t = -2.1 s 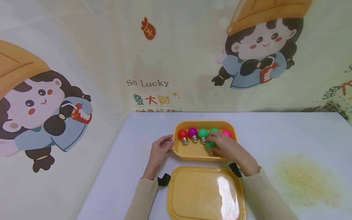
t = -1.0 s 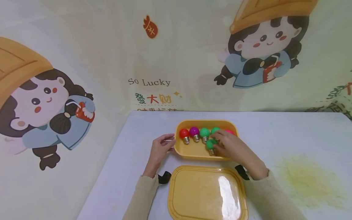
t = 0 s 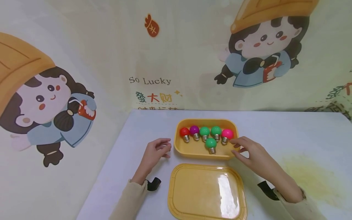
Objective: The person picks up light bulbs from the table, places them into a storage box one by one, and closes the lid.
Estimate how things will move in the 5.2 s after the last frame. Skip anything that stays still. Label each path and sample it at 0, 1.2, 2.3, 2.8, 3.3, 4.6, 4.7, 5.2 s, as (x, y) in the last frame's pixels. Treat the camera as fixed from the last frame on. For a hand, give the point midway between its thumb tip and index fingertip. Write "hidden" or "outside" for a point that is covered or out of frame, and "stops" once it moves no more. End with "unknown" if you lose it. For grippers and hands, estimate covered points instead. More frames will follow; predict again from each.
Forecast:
yellow box lid: (207, 191) (207, 191) (207, 191) (208, 191) (208, 191) (209, 185) (209, 184) (210, 171)
left hand: (170, 145) (170, 168) (174, 177) (173, 177) (173, 175) (171, 168) (171, 166) (171, 156)
right hand: (232, 150) (241, 174) (239, 183) (240, 183) (241, 183) (245, 173) (245, 171) (248, 158)

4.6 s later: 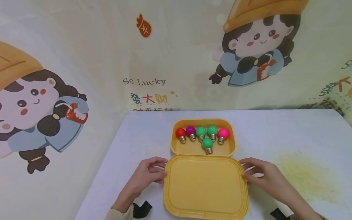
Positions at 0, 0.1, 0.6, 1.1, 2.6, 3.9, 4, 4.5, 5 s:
yellow box lid: (206, 186) (206, 185) (206, 172) (206, 160) (211, 139) (209, 136) (209, 136) (207, 135) (206, 132)
left hand: (167, 169) (167, 167) (167, 157) (166, 150) (166, 142) (170, 141) (170, 141) (170, 140) (170, 138)
right hand: (241, 172) (241, 170) (244, 158) (246, 149) (256, 142) (249, 138) (248, 138) (246, 133) (242, 130)

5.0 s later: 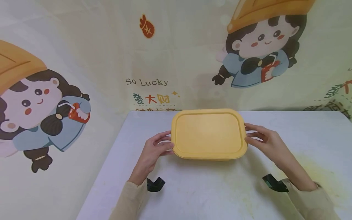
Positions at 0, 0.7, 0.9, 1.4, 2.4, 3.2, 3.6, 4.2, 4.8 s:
right hand: (245, 132) (241, 127) (239, 127) (238, 130) (238, 134) (238, 134) stops

